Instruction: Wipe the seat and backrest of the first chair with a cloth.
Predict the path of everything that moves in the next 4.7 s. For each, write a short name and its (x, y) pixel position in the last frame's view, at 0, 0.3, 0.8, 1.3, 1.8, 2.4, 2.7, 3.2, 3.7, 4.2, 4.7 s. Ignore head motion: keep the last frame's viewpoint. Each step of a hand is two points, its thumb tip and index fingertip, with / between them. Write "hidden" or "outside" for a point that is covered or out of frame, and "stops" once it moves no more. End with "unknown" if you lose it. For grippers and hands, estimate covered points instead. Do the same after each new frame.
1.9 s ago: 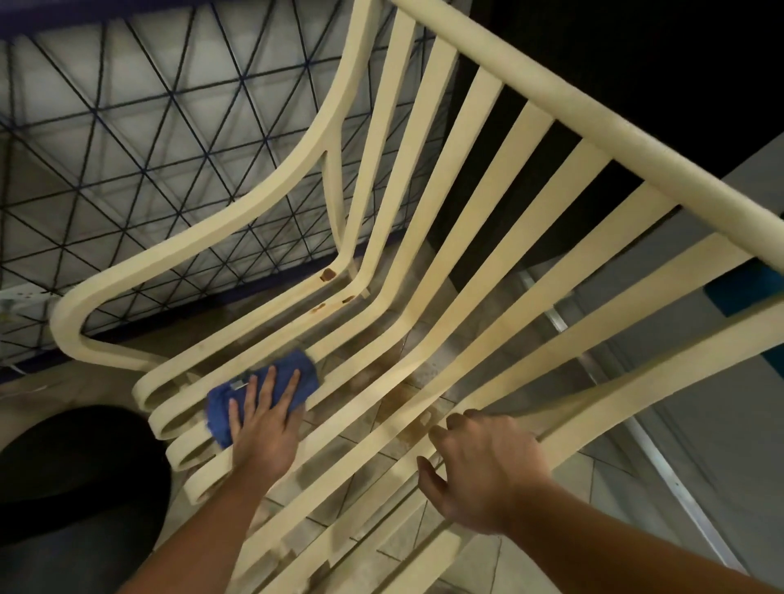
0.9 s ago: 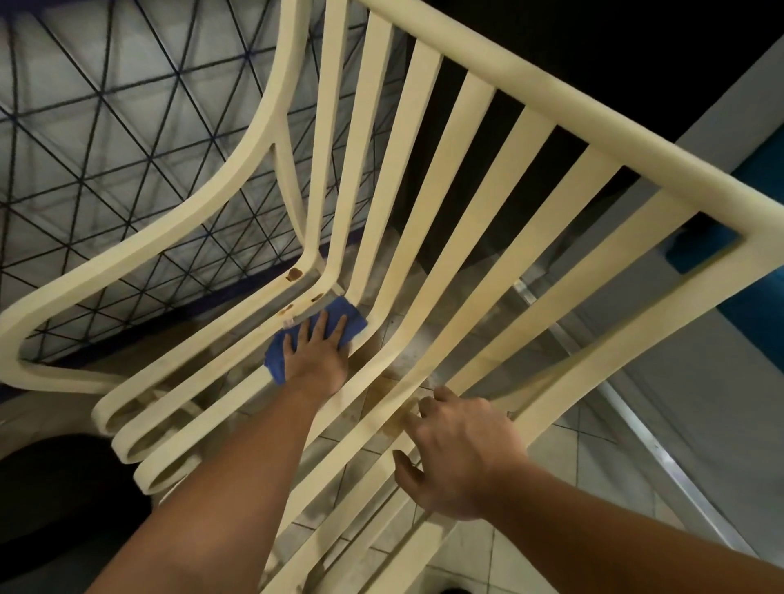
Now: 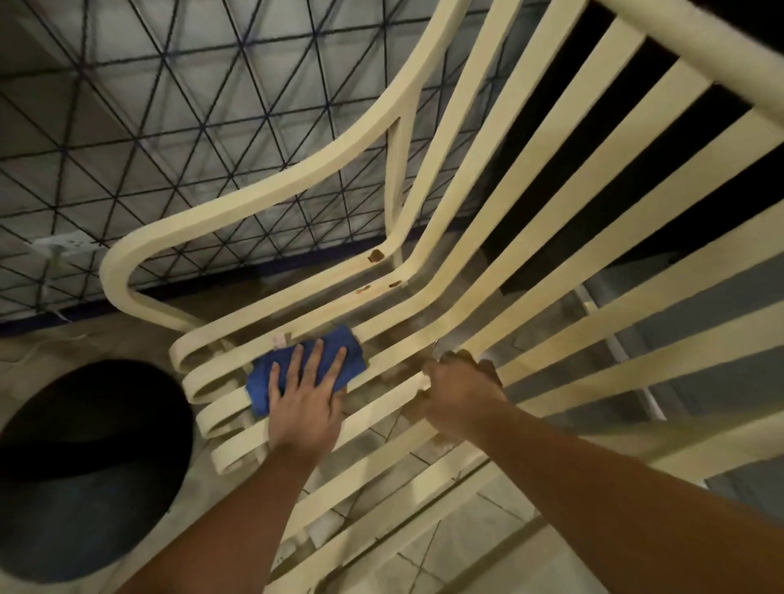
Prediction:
blue cleaning cloth: (305, 369) (306, 367) (307, 365) (299, 370) (384, 320) (146, 324) (229, 366) (241, 357) (321, 314) (362, 294) (310, 321)
left hand: (336, 389)/(334, 349) (336, 388)/(334, 350) (337, 388)/(335, 351) (337, 383)/(334, 350) (416, 325)/(414, 297) (174, 349)/(165, 328) (266, 377)/(260, 344) (279, 350)/(281, 321) (360, 307)/(362, 276) (396, 290)/(398, 261) (338, 318)/(346, 290)
right hand: (416, 389)/(422, 371) (393, 377)/(407, 376) (390, 361)/(405, 379) (389, 360)/(403, 381) (391, 369)/(399, 349) (390, 358)/(411, 384) (389, 357)/(409, 383) (391, 355)/(410, 380) (387, 357)/(407, 380) (389, 357)/(409, 381) (389, 356)/(406, 374)

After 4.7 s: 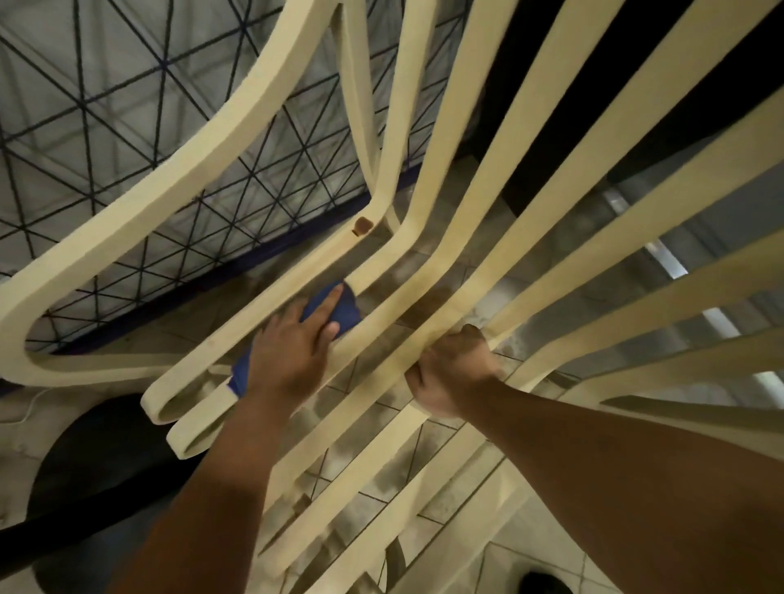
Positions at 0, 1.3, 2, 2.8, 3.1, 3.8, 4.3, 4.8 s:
blue cleaning cloth: (296, 336) (247, 382) (201, 403) (196, 368) (198, 364) (195, 360) (236, 327) (304, 274)
left hand: (330, 323)/(332, 285) (280, 355)/(267, 315) (194, 406)/(201, 387) (229, 363)/(224, 322) (231, 363)/(229, 322) (233, 360)/(219, 314) (271, 326)/(266, 287) (340, 276)/(333, 251)
right hand: (405, 355)/(430, 368) (408, 358)/(438, 375) (406, 355)/(438, 376) (405, 356)/(436, 377) (406, 357)/(435, 378) (385, 298)/(388, 289) (386, 288)/(399, 299) (388, 291)/(400, 302)

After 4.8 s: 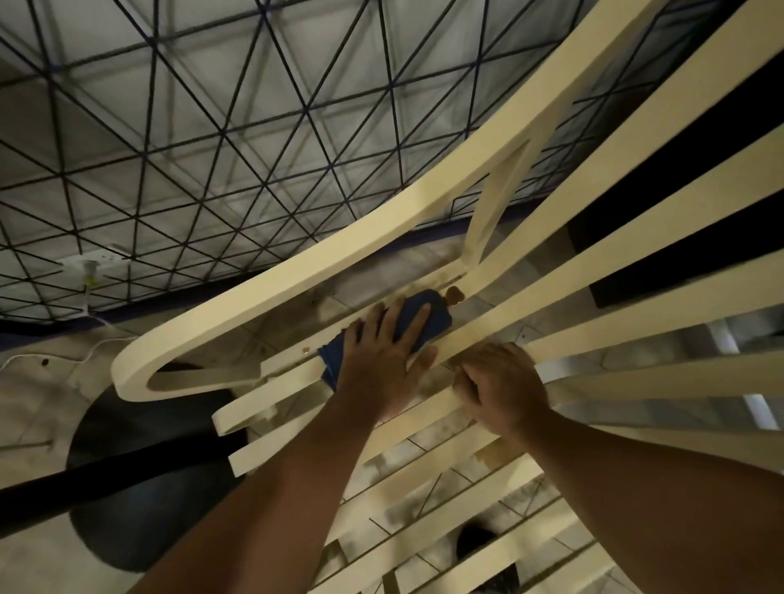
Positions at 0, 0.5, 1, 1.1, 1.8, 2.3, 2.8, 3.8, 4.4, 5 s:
blue cleaning cloth: (387, 333) (260, 402) (368, 342) (390, 330) (318, 369) (415, 316) (316, 369) (412, 319) (373, 342) (439, 301)
left hand: (424, 349)/(417, 313) (278, 431)/(273, 404) (421, 357)/(412, 318) (441, 347)/(433, 307) (353, 384)/(351, 353) (454, 328)/(452, 292) (342, 391)/(345, 352) (436, 347)/(439, 312) (409, 354)/(415, 319) (481, 299)/(455, 263)

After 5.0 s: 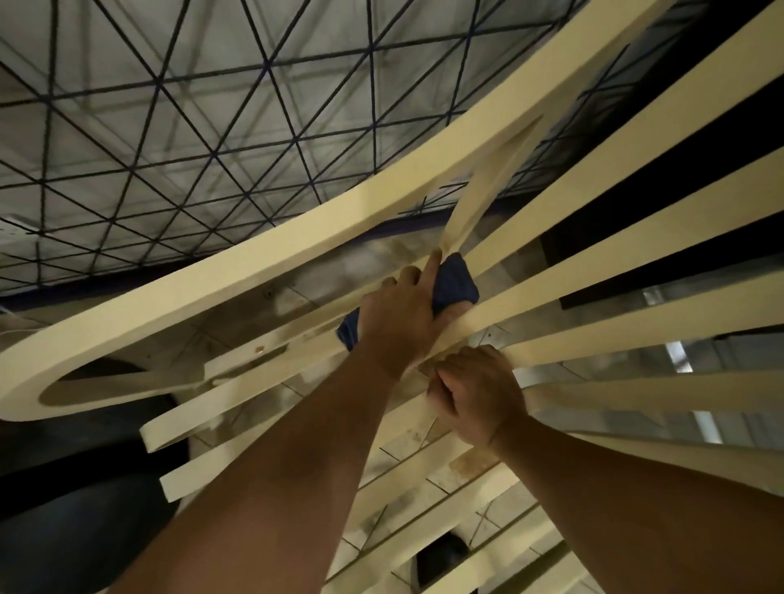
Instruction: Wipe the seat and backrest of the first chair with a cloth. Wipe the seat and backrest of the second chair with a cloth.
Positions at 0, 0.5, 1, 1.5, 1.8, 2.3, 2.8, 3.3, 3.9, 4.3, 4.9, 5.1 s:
blue cleaning cloth: (414, 299) (353, 319) (381, 308) (399, 328) (355, 347) (320, 339) (295, 333) (234, 364) (355, 252) (442, 304) (277, 387) (210, 423)
left hand: (460, 298)/(432, 257) (378, 315)/(359, 321) (410, 299)/(393, 294) (456, 354)/(449, 341) (396, 390)/(379, 386) unknown
right hand: (437, 372)/(448, 386) (435, 368)/(445, 384) (435, 370)/(448, 387) (432, 377)/(443, 385) (432, 377)/(439, 385) (437, 369)/(448, 386) (437, 372)/(449, 388) (437, 374)/(451, 389) (437, 373)/(449, 389) (436, 374)/(450, 390) (441, 375)/(446, 390) (428, 388)/(433, 385)

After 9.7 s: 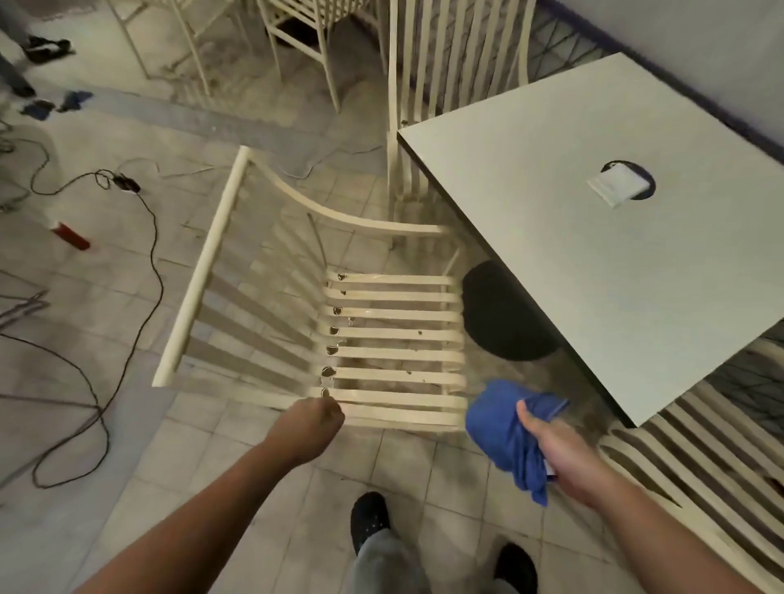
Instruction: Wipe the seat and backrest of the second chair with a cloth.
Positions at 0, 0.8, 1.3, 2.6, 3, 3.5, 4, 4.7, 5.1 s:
blue cleaning cloth: (511, 435) (472, 402) (434, 395) (399, 400) (391, 406) (374, 402) (332, 396) (413, 409) (357, 400)
left hand: (342, 411)/(338, 413) (358, 385)/(331, 406) (354, 389)/(330, 405) (360, 380)/(342, 398) (359, 381)/(340, 398) (355, 384)/(336, 399) (354, 392)/(337, 402) (359, 380)/(342, 398) (358, 382)/(339, 398)
right hand: (515, 398)/(511, 417) (475, 407)/(476, 412) (431, 408)/(435, 409) (395, 401)/(400, 404) (406, 423)/(400, 413) (379, 421)/(371, 399) (346, 412)/(331, 392) (443, 424)/(426, 406) (374, 418)/(365, 405)

